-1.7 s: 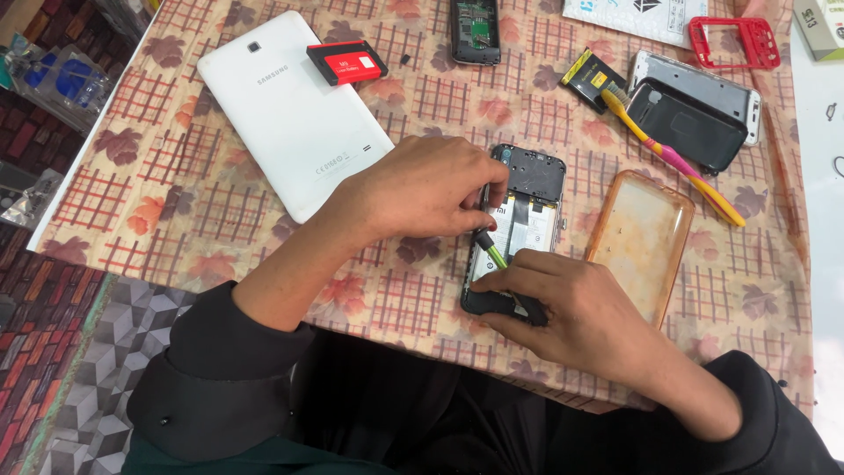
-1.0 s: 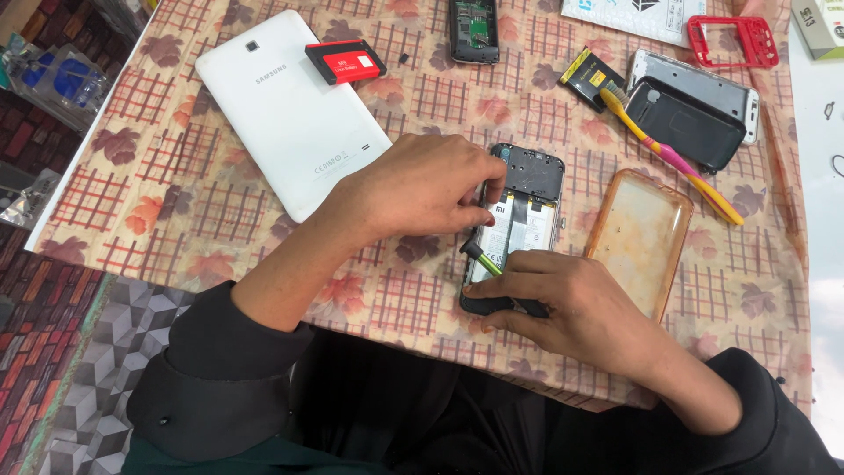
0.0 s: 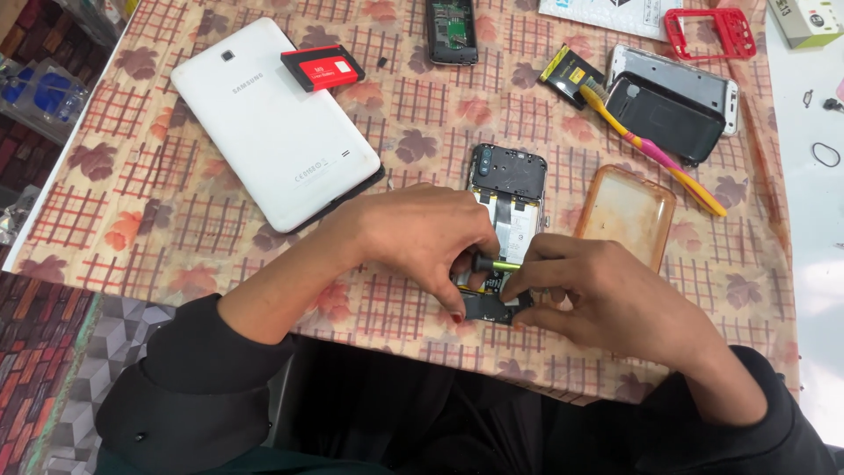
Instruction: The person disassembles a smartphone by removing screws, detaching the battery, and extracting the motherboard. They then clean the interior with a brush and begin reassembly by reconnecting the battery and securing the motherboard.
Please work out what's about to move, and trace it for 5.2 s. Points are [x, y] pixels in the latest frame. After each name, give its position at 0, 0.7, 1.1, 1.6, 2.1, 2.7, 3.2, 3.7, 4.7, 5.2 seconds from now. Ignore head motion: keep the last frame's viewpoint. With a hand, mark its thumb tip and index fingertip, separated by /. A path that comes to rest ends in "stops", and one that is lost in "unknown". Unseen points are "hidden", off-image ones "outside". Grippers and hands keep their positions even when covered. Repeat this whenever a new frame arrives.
green and black screwdriver: [527, 272] [535, 250] [551, 241] [528, 253] [526, 248] [542, 236] [533, 248] [536, 259] stops
small black phone speaker cover: [493, 309] [500, 271] [500, 252] [491, 256] [487, 257] [493, 265] [492, 281] [492, 304] stops
left hand: [450, 316]/[461, 277] [479, 280]/[474, 248] [472, 261]/[466, 235] [466, 258]/[461, 237] [463, 258]/[458, 237] [464, 255]/[465, 243] [471, 264]/[470, 257] [468, 294]/[465, 285] [458, 294]/[460, 284] [470, 275]/[462, 269]
right hand: [523, 327]/[501, 293] [524, 295]/[505, 269] [537, 299]/[531, 271] [523, 322]/[509, 273] [515, 316]/[511, 275] [517, 289]/[518, 261] [531, 287]/[512, 274] [526, 306]/[513, 283] [522, 307]/[512, 289] [526, 302]/[520, 292]

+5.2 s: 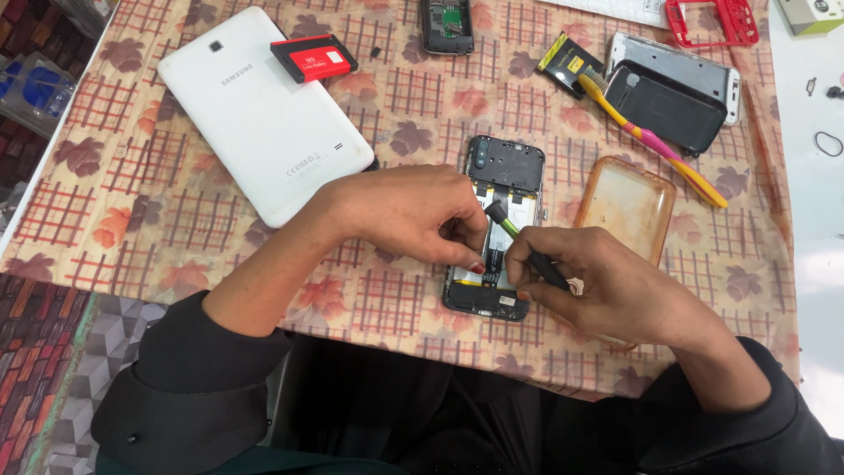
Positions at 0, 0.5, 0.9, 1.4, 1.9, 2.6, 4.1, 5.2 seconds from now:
green and black screwdriver: [530, 251] [527, 249] [529, 255] [522, 262] [519, 264] [521, 262] [523, 265] [536, 268]
left hand: [465, 268]/[457, 262] [453, 283]/[460, 274] [449, 288]/[456, 281] [447, 292]/[452, 279] [447, 292]/[446, 279] [450, 304]/[454, 278] [446, 304]/[446, 278] [473, 261]/[484, 244]
right hand: [522, 295]/[516, 286] [524, 295]/[516, 285] [517, 295]/[505, 283] [511, 304]/[501, 286] [510, 307]/[496, 290] [512, 315]/[494, 293] [500, 315]/[490, 294] [512, 307]/[502, 296]

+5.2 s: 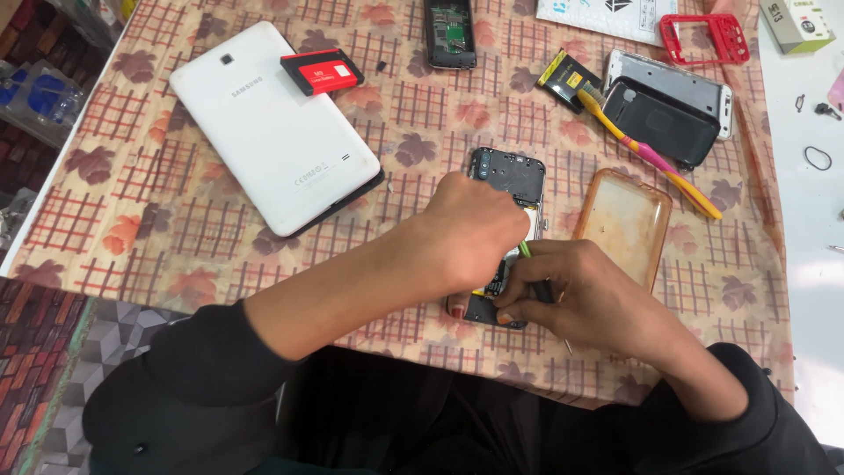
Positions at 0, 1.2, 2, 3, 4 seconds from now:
green and black screwdriver: [537, 277] [515, 278] [533, 271] [558, 248] [608, 221]
small black phone speaker cover: [487, 311] [481, 315] [483, 312] [495, 285] [529, 248]
left hand: [474, 270]/[485, 253] [447, 272]/[448, 247] [446, 267]/[447, 247] [447, 276]/[443, 254] [486, 328]/[481, 298]
right hand: [513, 315]/[503, 304] [484, 334]/[474, 304] [502, 338]/[490, 295] [526, 288]/[519, 277] [555, 250]/[558, 246]

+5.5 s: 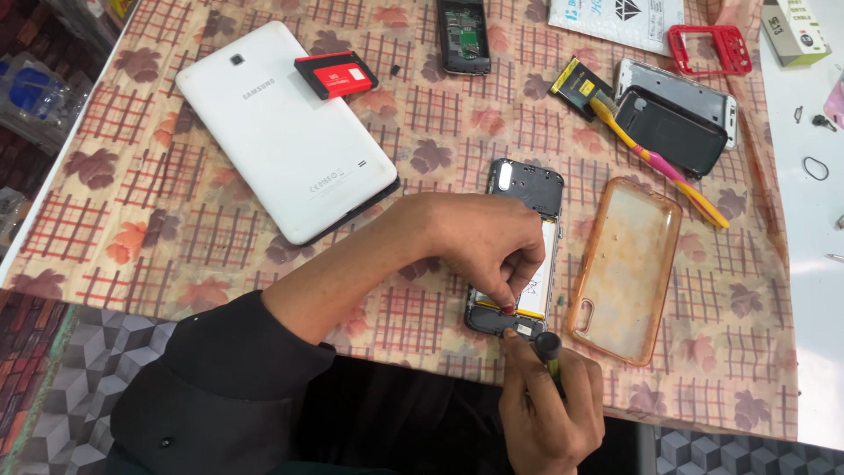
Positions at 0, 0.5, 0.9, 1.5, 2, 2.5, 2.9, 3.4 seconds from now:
green and black screwdriver: [557, 380] [558, 372] [560, 365] [566, 351] [573, 346] [572, 346] stops
left hand: [500, 308]/[501, 294] [491, 314]/[498, 296] [500, 310]/[501, 292] [496, 307]/[501, 291] [508, 298]/[506, 285] [510, 301]/[507, 287] [493, 309]/[499, 293] [487, 320]/[492, 301]
right hand: [507, 340]/[516, 332] [512, 344]/[517, 329] [508, 344]/[513, 324] [510, 338]/[523, 316] [509, 338]/[529, 310] [507, 341]/[527, 309] [510, 343]/[525, 312] [503, 339]/[515, 317]

